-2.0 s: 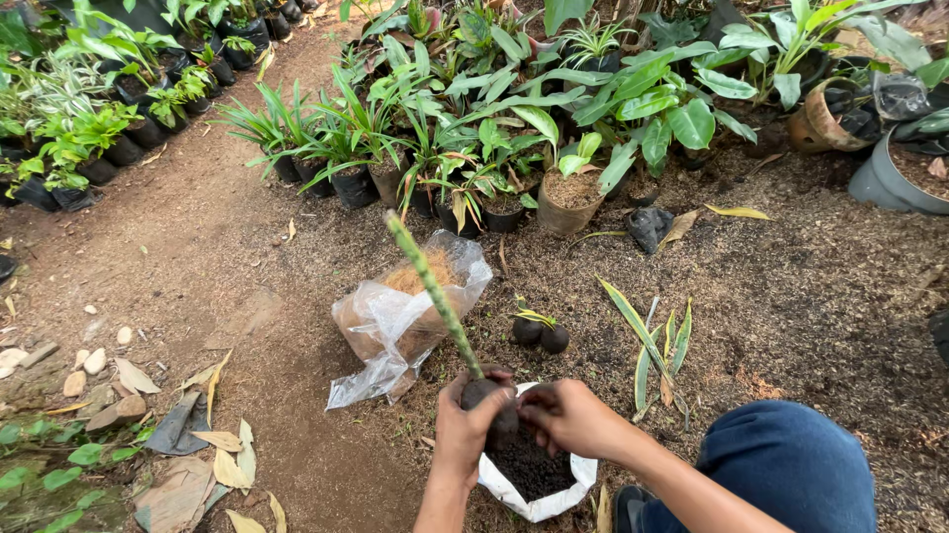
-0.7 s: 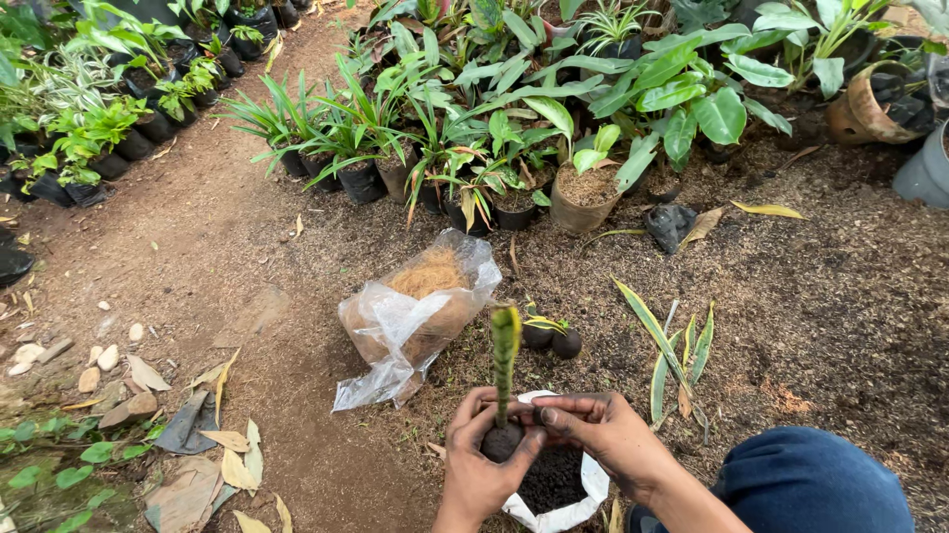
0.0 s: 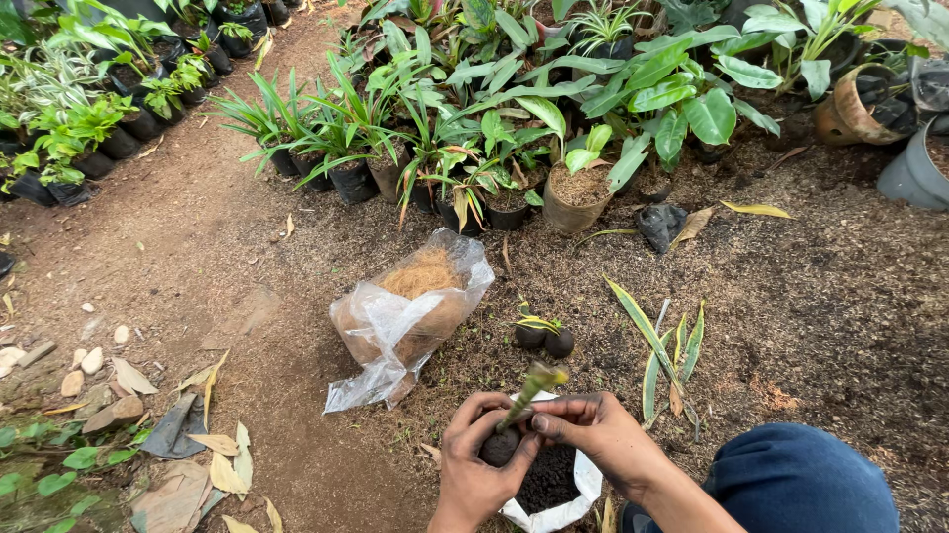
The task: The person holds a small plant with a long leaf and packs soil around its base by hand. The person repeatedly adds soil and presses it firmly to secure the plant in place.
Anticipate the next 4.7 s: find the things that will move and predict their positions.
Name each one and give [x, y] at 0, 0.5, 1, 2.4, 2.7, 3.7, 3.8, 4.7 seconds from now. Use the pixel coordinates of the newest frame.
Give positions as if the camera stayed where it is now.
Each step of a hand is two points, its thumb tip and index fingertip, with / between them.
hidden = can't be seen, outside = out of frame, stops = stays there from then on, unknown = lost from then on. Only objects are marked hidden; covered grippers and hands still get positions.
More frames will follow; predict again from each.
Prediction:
snake plant leaf with soil ball: [500, 444] [498, 448] [494, 442] [506, 446] [492, 447] outside outside outside
left hand: [537, 441]/[523, 423] [534, 442]/[520, 427] [539, 441]/[529, 413] [523, 439]/[521, 395] [507, 437]/[509, 396] outside/[311, 525] outside/[302, 531] outside
right hand: [539, 422]/[528, 414] [540, 425]/[529, 418] [541, 421]/[523, 416] [530, 402]/[529, 376] [524, 408]/[520, 381] outside/[315, 518] outside/[303, 523] outside

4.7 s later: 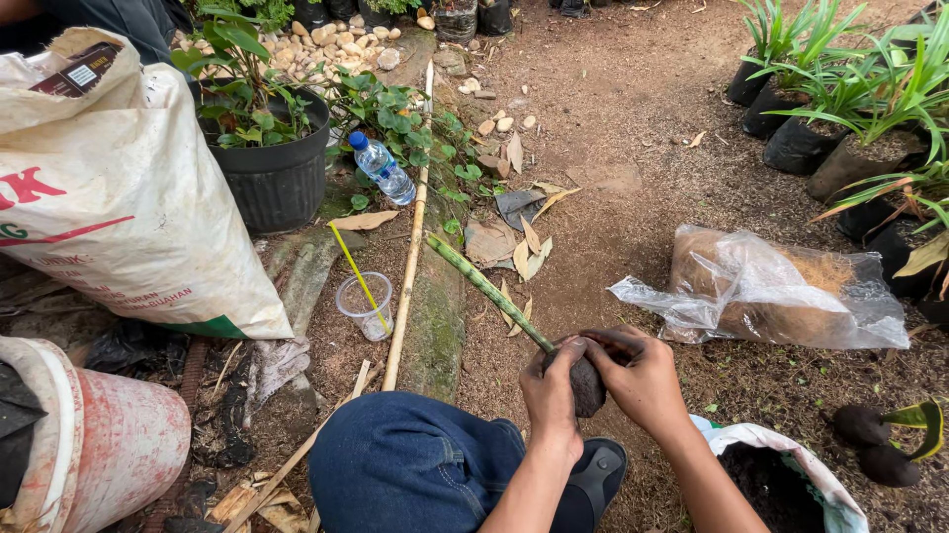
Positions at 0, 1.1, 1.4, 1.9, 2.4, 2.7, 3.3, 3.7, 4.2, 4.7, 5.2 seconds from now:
snake plant leaf with soil ball: [578, 379] [687, 374] [738, 386] [806, 417] [827, 445] [794, 429] [789, 427] [793, 423] [800, 425] [802, 430] [814, 429]
left hand: [574, 344]/[579, 339] [718, 361]/[711, 355] [778, 373]/[771, 367] [876, 431]/[874, 417] [915, 463]/[922, 441] [875, 441]/[887, 423] [857, 441]/[869, 431] [853, 414]/[863, 412] [857, 432]/[868, 404] [867, 437]/[876, 428] [839, 377]/[848, 425]
right hand: [592, 346]/[589, 334] [724, 369]/[713, 361] [797, 389]/[779, 379] [825, 437]/[792, 419] [857, 462]/[804, 425] [837, 454]/[778, 430] [830, 451]/[756, 438] [838, 452]/[766, 431] [854, 449]/[777, 433] [855, 458]/[788, 430] [813, 436]/[756, 436]

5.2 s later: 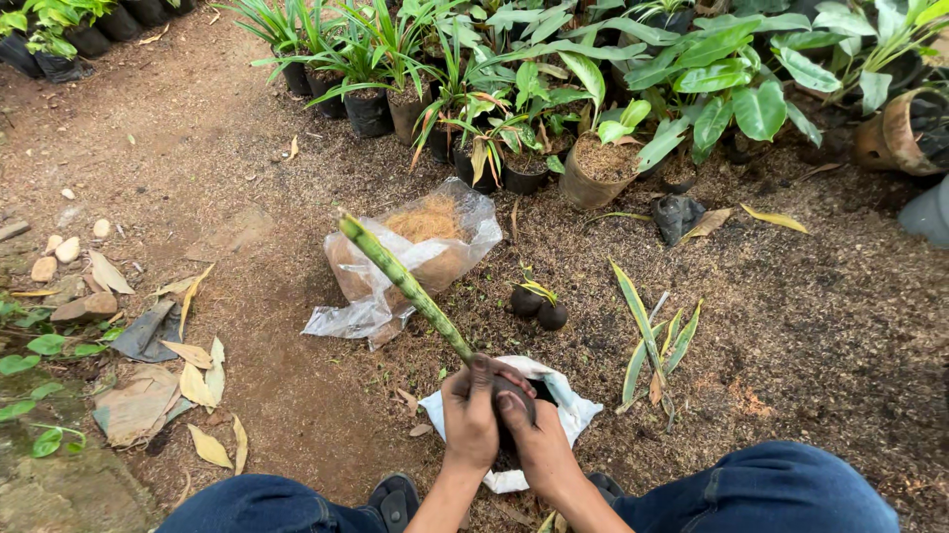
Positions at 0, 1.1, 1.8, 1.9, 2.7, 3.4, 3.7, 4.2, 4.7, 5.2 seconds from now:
snake plant leaf with soil ball: [506, 394] [497, 394] [498, 398] [499, 394] [495, 392] [497, 393] [492, 392] [489, 388] [477, 382] [489, 380]
left hand: [482, 355]/[517, 377] [459, 356]/[502, 374] [484, 357]/[507, 373] [484, 355]/[505, 371] [477, 354]/[503, 367] [492, 359]/[504, 369] [489, 358]/[499, 360] [497, 372]/[501, 359] [465, 347]/[472, 344] [491, 375]/[499, 341]
right hand: [509, 398]/[489, 412] [514, 415]/[496, 407] [501, 426]/[495, 436] [504, 423]/[496, 442] [507, 406]/[494, 432] [517, 394]/[501, 426] [515, 387]/[494, 402] [514, 399]/[496, 411] [501, 406]/[508, 372] [520, 397]/[505, 375]

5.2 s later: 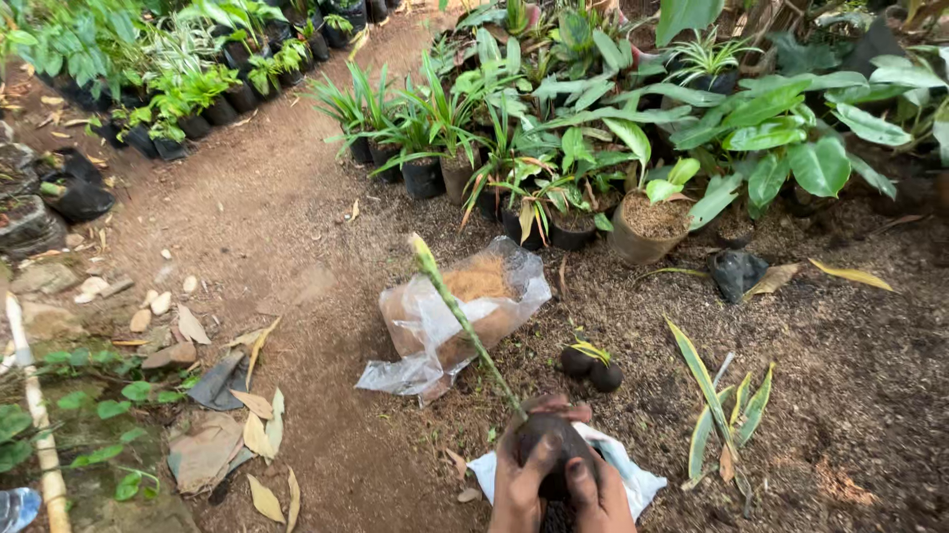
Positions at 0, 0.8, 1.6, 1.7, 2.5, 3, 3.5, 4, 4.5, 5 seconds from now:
snake plant leaf with soil ball: [547, 441] [543, 441] [540, 445] [537, 446] [553, 456] [582, 484] [582, 475] [583, 470] [575, 449] [581, 455]
left hand: [552, 438]/[558, 402] [569, 432]/[562, 418] [573, 435]/[561, 414] [568, 437]/[556, 413] [497, 418]/[508, 372] [515, 414]/[531, 383] [506, 403]/[555, 379] [490, 419]/[526, 386] [499, 418]/[540, 383] [502, 423]/[551, 393]
right hand: [580, 461]/[563, 436] [554, 469]/[572, 439] [553, 471]/[589, 416] [560, 465]/[592, 408] [595, 450]/[577, 412] [582, 477]/[585, 432] [588, 464]/[584, 426] [575, 481]/[576, 440] [570, 455]/[571, 432] [551, 469]/[567, 438]

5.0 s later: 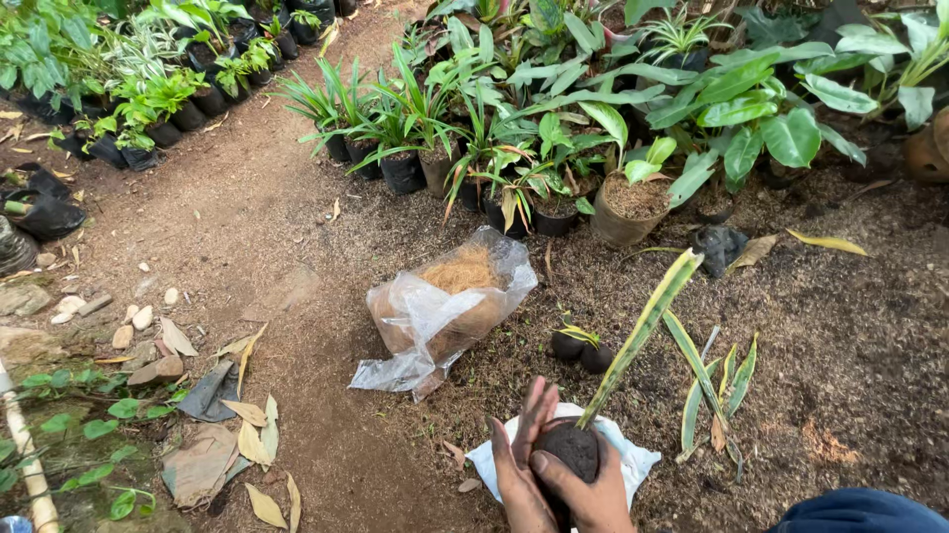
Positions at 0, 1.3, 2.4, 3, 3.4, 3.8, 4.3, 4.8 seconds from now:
snake plant leaf with soil ball: [568, 447] [568, 443] [498, 427] [535, 462] [571, 476] [574, 479] stops
left hand: [486, 423]/[534, 387] [482, 435]/[533, 395] [458, 407]/[503, 394] [524, 418]/[566, 427] [556, 428]/[589, 432] [559, 434]/[591, 434] [567, 434]/[590, 435] [567, 425]/[589, 438]
right hand: [540, 464]/[555, 430] [544, 457]/[560, 423] [570, 413]/[559, 394] [587, 453]/[574, 417] [581, 466]/[583, 435] [585, 458]/[574, 425] [589, 452]/[577, 420] [594, 447]/[580, 416]

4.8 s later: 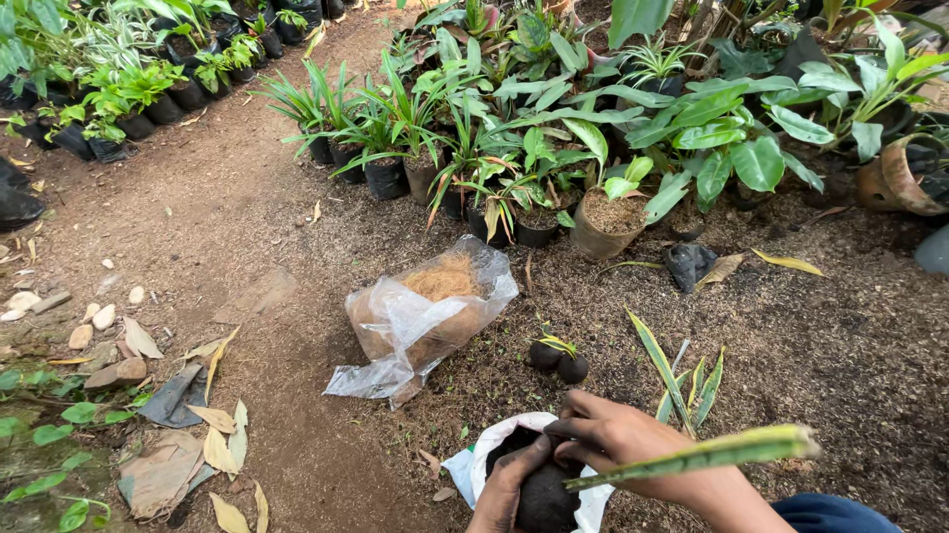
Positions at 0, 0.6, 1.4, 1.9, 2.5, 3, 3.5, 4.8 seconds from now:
left hand: [542, 439]/[563, 452] [531, 447]/[551, 452] [533, 451]/[551, 462] [526, 444]/[549, 456] [530, 456]/[547, 465] [532, 454]/[550, 468] [527, 446]/[548, 460] [525, 441]/[552, 455]
right hand: [569, 461]/[556, 430] [552, 469]/[536, 445] [548, 471]/[537, 450] [548, 456]/[543, 435] [542, 469]/[530, 447] [549, 468]/[538, 446] [552, 468]/[536, 435] [551, 461]/[543, 437]

